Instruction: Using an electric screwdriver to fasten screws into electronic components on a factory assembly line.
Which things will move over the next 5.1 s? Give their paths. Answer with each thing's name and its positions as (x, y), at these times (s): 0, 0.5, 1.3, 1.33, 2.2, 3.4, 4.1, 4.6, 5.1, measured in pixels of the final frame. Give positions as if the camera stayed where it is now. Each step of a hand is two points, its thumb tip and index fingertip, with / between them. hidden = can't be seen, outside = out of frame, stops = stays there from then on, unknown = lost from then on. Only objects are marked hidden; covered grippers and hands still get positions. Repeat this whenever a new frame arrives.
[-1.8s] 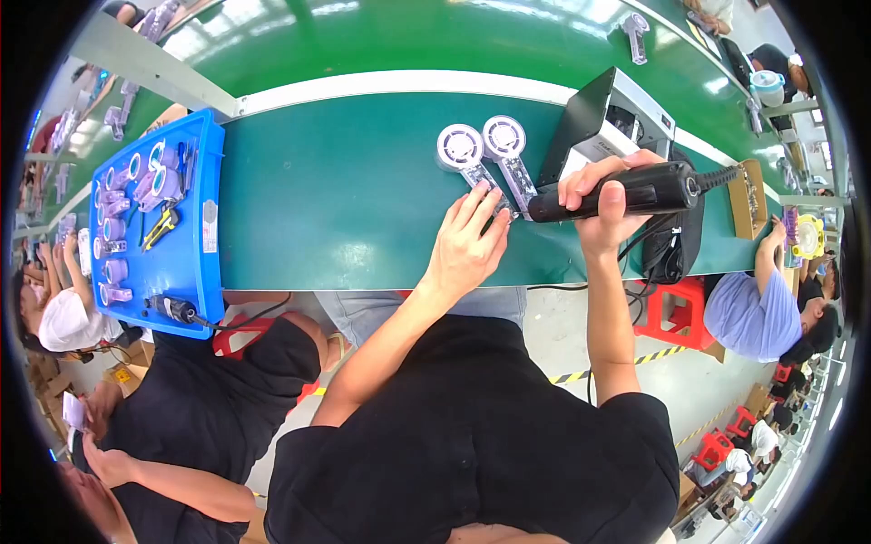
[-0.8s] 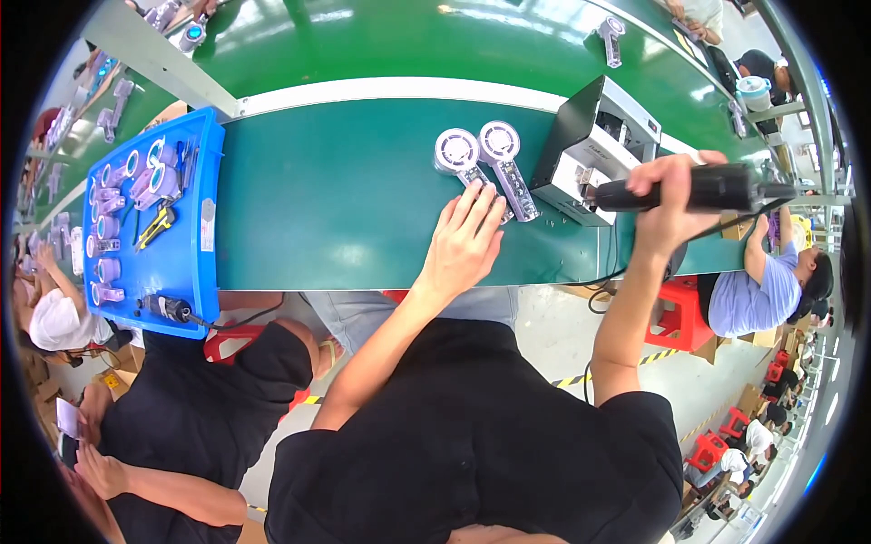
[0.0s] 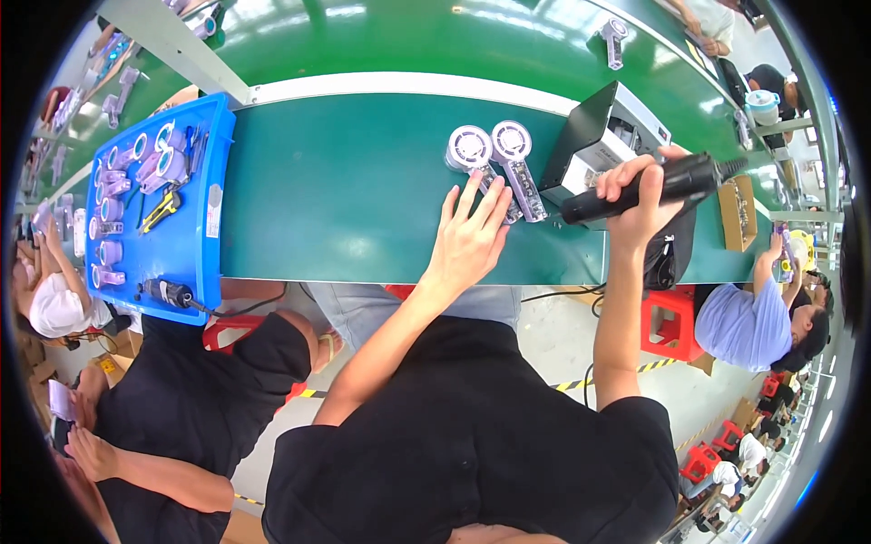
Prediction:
black electric screwdriver: (642, 189) (599, 204) (634, 254) (646, 259) (693, 290) (627, 172) (594, 170) (693, 186) (648, 181)
lilac handheld fan housing: (480, 165) (480, 165) (471, 165) (470, 162) (347, 6) stops
lilac handheld fan housing: (517, 163) (517, 163) (509, 163) (510, 163) (377, 7) stops
lilac handheld fan housing: (615, 42) (615, 42) (615, 42) (615, 42) (583, 22) (508, 177) (486, 150) (490, 157) (494, 165)
left hand: (502, 228)/(509, 191) (502, 226)/(508, 191) (534, 230)/(538, 178) (532, 224)/(536, 175) (561, 44)/(565, 37) (506, 240)/(503, 199) (507, 242)/(504, 202) unknown
right hand: (650, 166)/(660, 147) (574, 189)/(606, 167) (599, 254)/(645, 222) (616, 261)/(659, 229) (689, 292)/(704, 280) (625, 147)/(649, 129) (548, 154)/(590, 134) (689, 151)/(726, 146) (656, 152)/(694, 131)

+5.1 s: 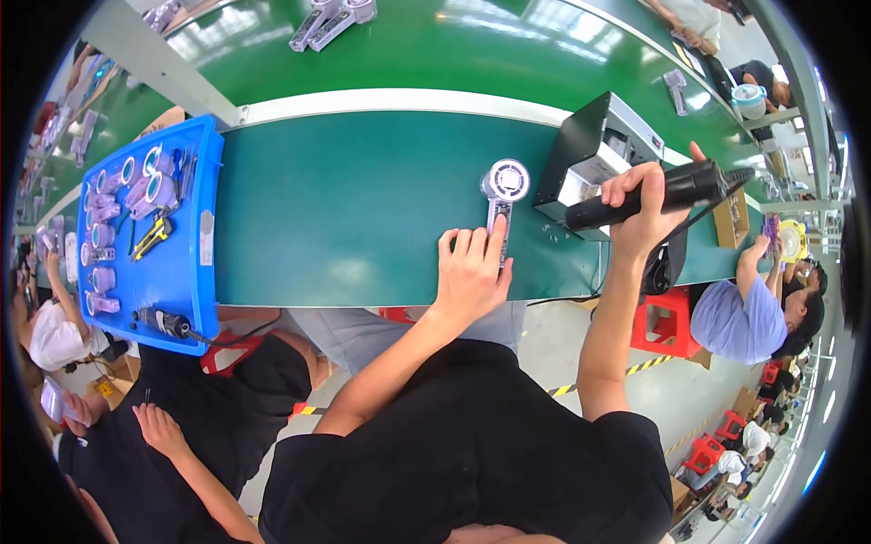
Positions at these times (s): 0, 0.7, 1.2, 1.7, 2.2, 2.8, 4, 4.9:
black electric screwdriver: (646, 194) (581, 187) (573, 194) (684, 193) (654, 203) (633, 212) (677, 185) (635, 228)
lilac handheld fan housing: (502, 200) (495, 194) (500, 193) (503, 186) (505, 182) (501, 184) (512, 190) (507, 190)
left hand: (504, 260)/(500, 217) (507, 265)/(505, 218) (497, 270)/(505, 216) (510, 246)/(507, 201) (520, 255)/(533, 229) (514, 253)/(530, 231) (515, 257)/(538, 225) (514, 256)/(537, 225)
right hand: (655, 167)/(690, 142) (544, 162)/(613, 130) (520, 177)/(587, 145) (679, 159)/(718, 150) (661, 178)/(686, 153) (625, 191)/(654, 168) (672, 154)/(701, 138) (622, 211)/(658, 184)

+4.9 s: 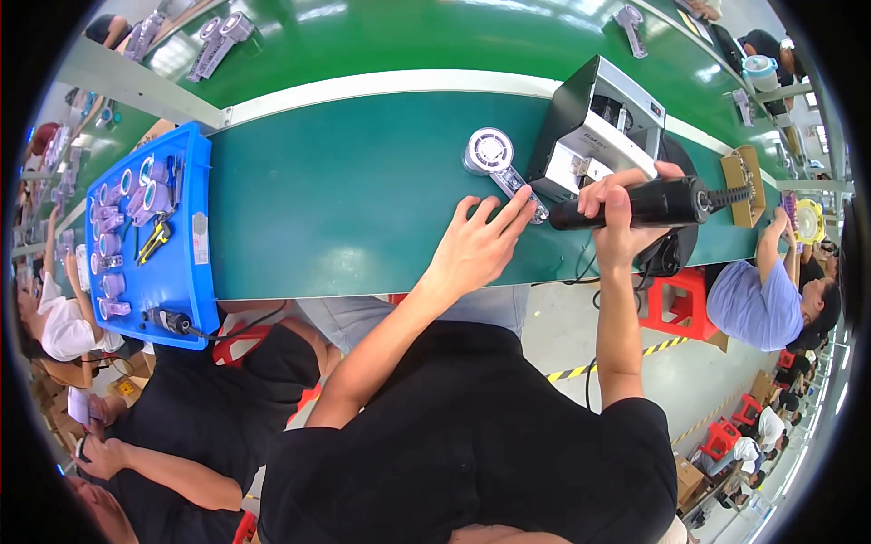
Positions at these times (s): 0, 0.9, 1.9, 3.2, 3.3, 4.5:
black electric screwdriver: (630, 207) (673, 267) (716, 257) (582, 152) (580, 152) (677, 158)
lilac handheld fan housing: (501, 169) (519, 96) (261, 30) stops
lilac handheld fan housing: (631, 29) (631, 29) (590, 30) (468, 184) (467, 184) (474, 187)
left hand: (507, 238)/(529, 205) (487, 168)/(491, 133) (532, 51)/(539, 35) (495, 232)/(487, 204) stops
right hand: (613, 188)/(656, 156) (659, 283)/(696, 250) (712, 251)/(739, 243) (548, 128)/(599, 101) (546, 129)/(596, 101) (664, 123)/(700, 108)

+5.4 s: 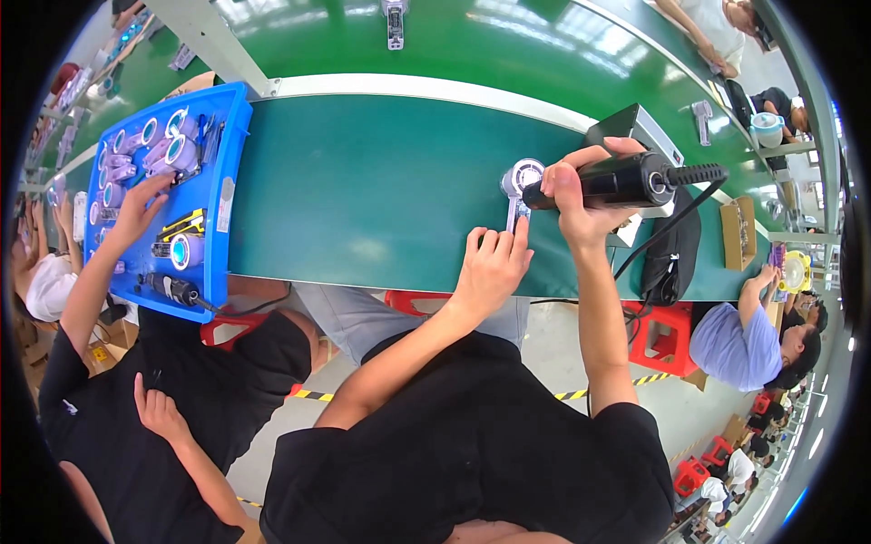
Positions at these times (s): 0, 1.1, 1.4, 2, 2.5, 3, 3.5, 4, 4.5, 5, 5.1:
black electric screwdriver: (602, 184) (703, 211) (687, 185) (648, 245) (657, 257) (652, 264) (628, 268) (641, 271) (694, 261) (679, 264) (678, 270)
left hand: (525, 253)/(523, 217) (532, 263)/(532, 219) (534, 267)/(545, 247) (533, 263)/(541, 248) (531, 264)/(538, 249) (536, 263)/(546, 247) (531, 265)/(534, 254) (537, 262)/(541, 246) (531, 259)/(541, 241) (515, 265)/(530, 242) (518, 266)/(531, 245)
right hand: (549, 163)/(604, 133) (700, 178)/(732, 175) (688, 152)/(706, 142) (647, 233)/(674, 204) (656, 248)/(685, 223) (626, 247)/(657, 235) (607, 266)/(639, 247) (606, 268)/(651, 244) (702, 266)/(714, 234) (682, 266)/(694, 244) (680, 268)/(690, 246)

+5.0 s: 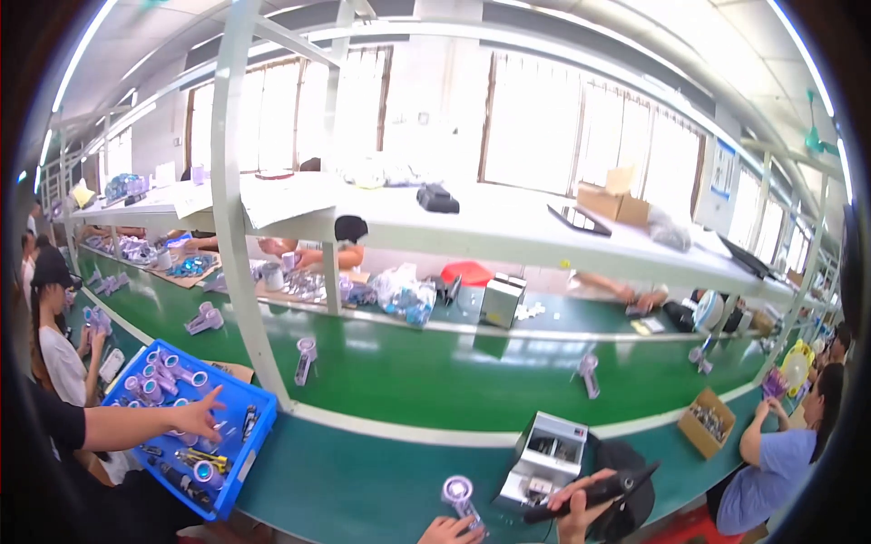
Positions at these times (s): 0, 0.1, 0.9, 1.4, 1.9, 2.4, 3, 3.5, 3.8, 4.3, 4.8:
black electric screwdriver: (585, 495) (584, 499) (599, 464) (579, 448) (559, 487) (537, 511) (526, 528) (534, 523) (578, 528) (559, 523) (548, 500)
lilac handheld fan housing: (463, 502) (461, 504) (461, 493) (463, 489) (462, 490) (461, 491) (458, 492) (459, 488) (439, 380) (403, 370) (403, 370)
lilac handheld fan housing: (588, 374) (588, 374) (588, 374) (588, 374) (588, 374) (588, 374) (588, 374) (588, 374) (588, 374) (533, 372) (411, 492)
left hand: outside/(483, 528) outside/(485, 529) (477, 541)/(480, 529) (478, 539)/(480, 527) (477, 539)/(480, 526) (478, 539)/(481, 526) (478, 538)/(481, 527) (475, 527)/(480, 499) (434, 414)/(441, 397) (545, 400)/(545, 392) (424, 500)/(422, 474)
right hand: (581, 495)/(600, 476) (578, 497)/(593, 479) (590, 448)/(613, 431) (563, 435)/(583, 420) (552, 479)/(571, 456) (516, 510)/(545, 487) (491, 528)/(520, 511) (505, 524)/(543, 502) (548, 536)/(590, 512) (529, 529)/(537, 519) (530, 494)/(545, 479)

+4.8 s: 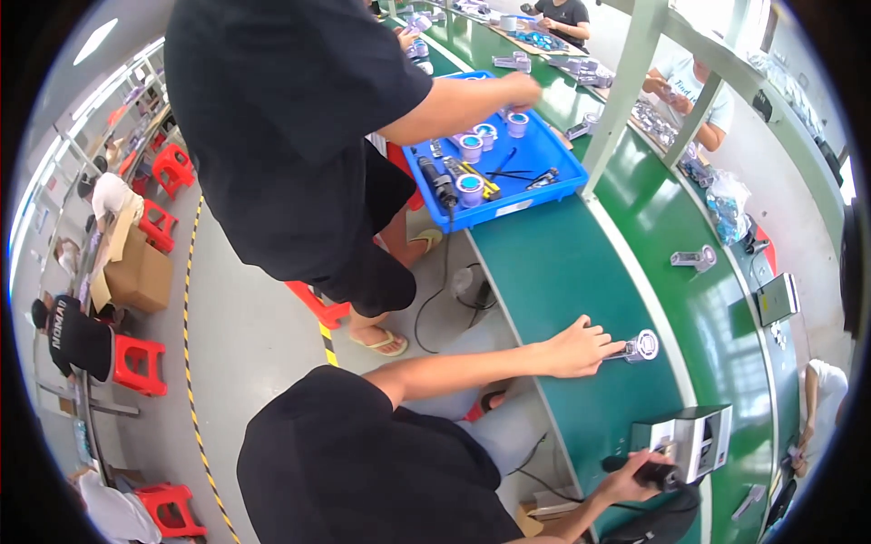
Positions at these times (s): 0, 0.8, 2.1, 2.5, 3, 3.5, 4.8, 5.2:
black electric screwdriver: (644, 472) (717, 488) (683, 419) (676, 419) (692, 447) (711, 463) (680, 390) (717, 471)
lilac handheld fan housing: (633, 348) (626, 397) (627, 386) (626, 386) (630, 385) (644, 382) stops
left hand: (598, 365)/(623, 345) (577, 423)/(603, 399) (564, 426)/(602, 408) (562, 426)/(601, 409) (565, 427)/(605, 410) (577, 422)/(614, 407) (582, 416)/(612, 409) (587, 426)/(618, 414)
right hand: (647, 451)/(665, 456) (734, 462)/(763, 500) (683, 389)/(740, 430) (675, 393)/(716, 415) (702, 423)/(746, 466) (724, 437)/(764, 466) (661, 361)/(716, 374) (727, 440)/(761, 475)

